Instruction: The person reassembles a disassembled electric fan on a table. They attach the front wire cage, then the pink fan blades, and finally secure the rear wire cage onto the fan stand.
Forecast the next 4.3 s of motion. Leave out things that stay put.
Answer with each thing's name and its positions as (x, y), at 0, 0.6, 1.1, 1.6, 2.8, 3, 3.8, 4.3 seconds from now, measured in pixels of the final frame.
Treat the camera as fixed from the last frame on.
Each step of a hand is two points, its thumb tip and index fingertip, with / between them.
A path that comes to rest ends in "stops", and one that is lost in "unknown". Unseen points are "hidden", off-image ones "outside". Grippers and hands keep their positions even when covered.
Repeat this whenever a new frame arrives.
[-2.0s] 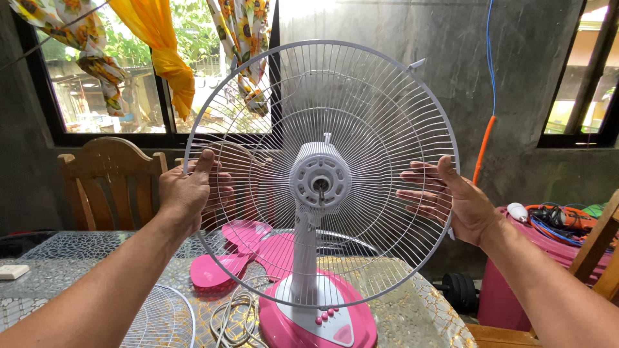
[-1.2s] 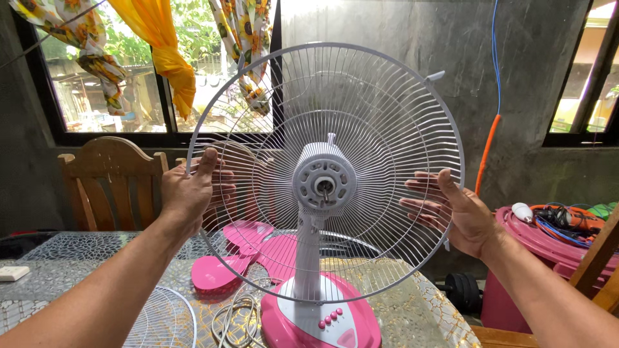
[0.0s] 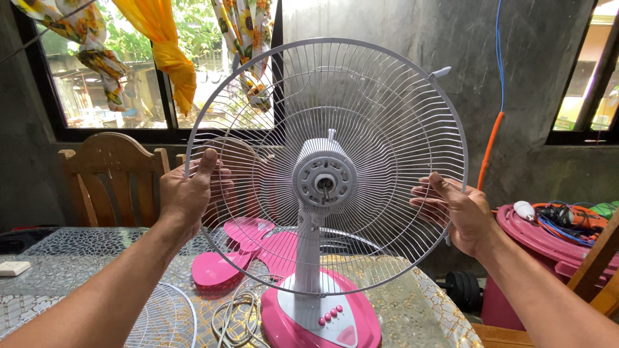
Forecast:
left hand: (214, 154)/(219, 165) (214, 156)/(219, 164) (213, 162)/(217, 165) (212, 167)/(213, 166) (224, 264)/(192, 222) (222, 301)/(192, 257) outside outside/(221, 340)
right hand: (435, 174)/(422, 183) (430, 178)/(425, 182) (432, 176)/(425, 177) (437, 174)/(429, 176) (421, 272)/(452, 185) (401, 296)/(423, 212) outside outside

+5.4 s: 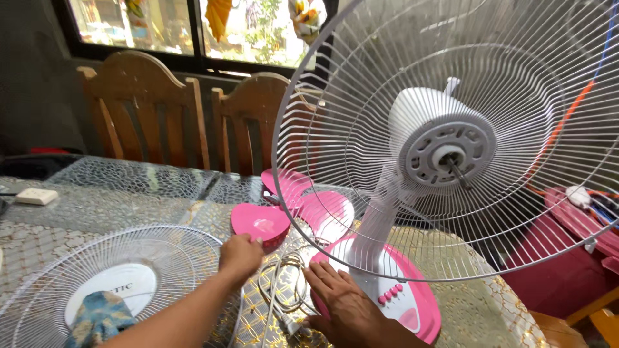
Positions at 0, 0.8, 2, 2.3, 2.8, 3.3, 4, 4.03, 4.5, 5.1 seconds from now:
pink three-blade fan propeller: (290, 206) (291, 205) (233, 173) (229, 183) (209, 233) (243, 280) outside outside outside outside
left hand: (259, 238)/(253, 241) (255, 233)/(260, 233) (199, 218)/(203, 217) (191, 234)/(197, 234) (152, 314)/(160, 309) outside outside outside outside (367, 331)/(335, 331)
right hand: (305, 327)/(307, 269) (309, 308)/(307, 260) (309, 319)/(302, 280) outside/(310, 295) outside outside outside outside outside outside

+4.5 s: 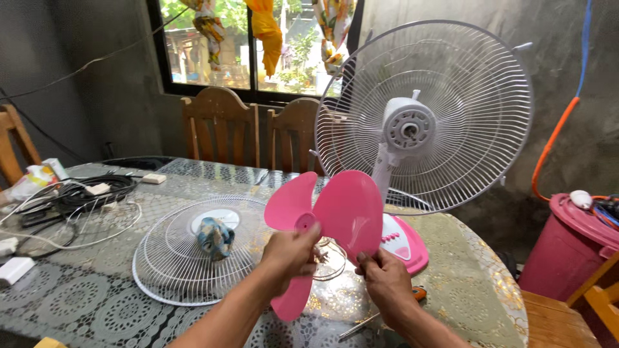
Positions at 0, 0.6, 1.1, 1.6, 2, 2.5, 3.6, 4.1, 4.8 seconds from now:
white rear wire fan cage: (419, 122) (419, 122) (419, 122) (419, 122) (409, 134) (406, 131) (393, 134) (389, 134) (389, 138)
pink three-blade fan propeller: (308, 225) (331, 230) (328, 237) (326, 255) (364, 250) (400, 226) (445, 210) (466, 204) (429, 239)
left hand: (319, 224)/(319, 244) (356, 183)/(345, 195) (289, 170)/(290, 180) (285, 177)/(282, 187) (312, 175)/(310, 183) (354, 162)/(353, 170) (403, 128)/(379, 137) (402, 127)/(397, 142) (354, 150)/(352, 165)
right hand: (361, 253)/(355, 260) (349, 244)/(356, 253) (362, 264)/(370, 277) (376, 279)/(383, 268) (404, 187)/(413, 179) (405, 184)/(420, 172) (402, 212)/(394, 209) (417, 207)/(409, 205) (401, 231)/(395, 241)

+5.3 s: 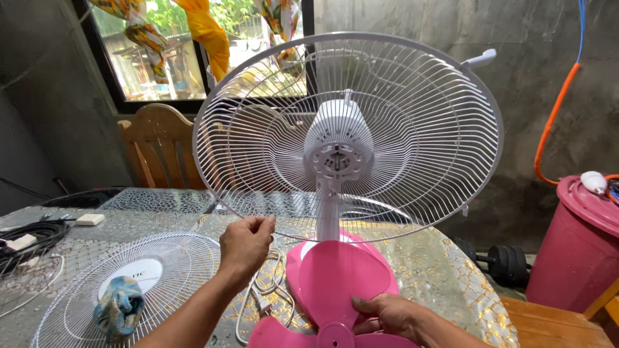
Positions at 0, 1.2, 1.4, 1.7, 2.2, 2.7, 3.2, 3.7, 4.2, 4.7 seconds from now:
pink three-blade fan propeller: (335, 335) (327, 306) stops
left hand: (272, 219)/(272, 229) (251, 222)/(244, 242) (251, 205)/(243, 226) (259, 192)/(246, 213) (244, 184)/(242, 199) (239, 186)/(242, 197) (240, 192)/(244, 202) (246, 188)/(242, 206) (246, 186)/(242, 205) (245, 189)/(244, 212)
right hand: (354, 298)/(348, 312) (396, 261)/(410, 279) (408, 233)/(415, 247) (423, 211)/(417, 224) (431, 199)/(424, 215) (431, 198)/(425, 216) (434, 192)/(427, 212) (429, 195)/(421, 214) stops

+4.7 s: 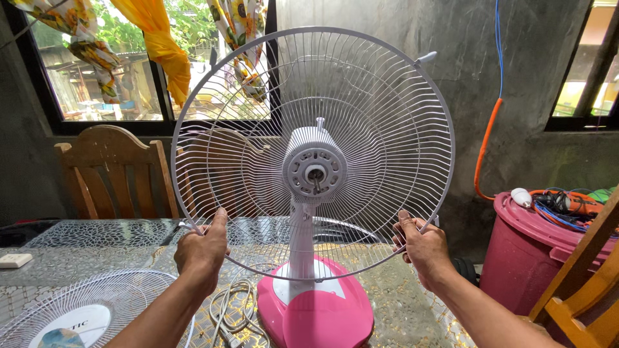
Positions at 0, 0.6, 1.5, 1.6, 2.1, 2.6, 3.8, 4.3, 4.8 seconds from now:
left hand: (220, 213)/(217, 238) (222, 214)/(217, 240) (230, 222)/(227, 254) (233, 223)/(227, 255) (279, 226)/(244, 243) (317, 198)/(309, 162) (316, 172)/(315, 154) (316, 177)/(313, 151) (298, 190)/(288, 157)
right hand: (401, 212)/(395, 231) (401, 215)/(395, 235) (397, 220)/(393, 242) (397, 222)/(392, 242) (386, 252)/(420, 262) (342, 219)/(359, 177) (311, 197)/(321, 150) (318, 195)/(325, 150) (323, 205)/(332, 158)

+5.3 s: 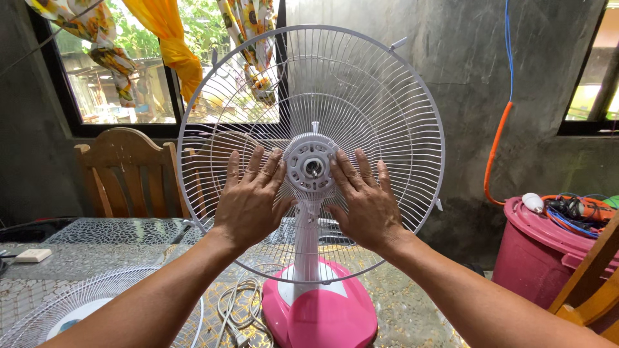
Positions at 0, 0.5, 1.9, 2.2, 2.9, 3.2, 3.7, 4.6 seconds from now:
left hand: (295, 200)/(282, 164) (295, 207)/(282, 133) (255, 236)/(244, 157) (247, 239)/(238, 173) (221, 245)/(193, 188) (200, 195)/(149, 178) (185, 190)/(196, 186) (184, 182)/(196, 179)
right hand: (328, 209)/(334, 164) (319, 190)/(332, 132) (357, 232)/(368, 164) (365, 235)/(382, 175) (386, 239)/(397, 184) (410, 177)/(465, 138) (422, 166)/(413, 171) (422, 172)/(410, 174)

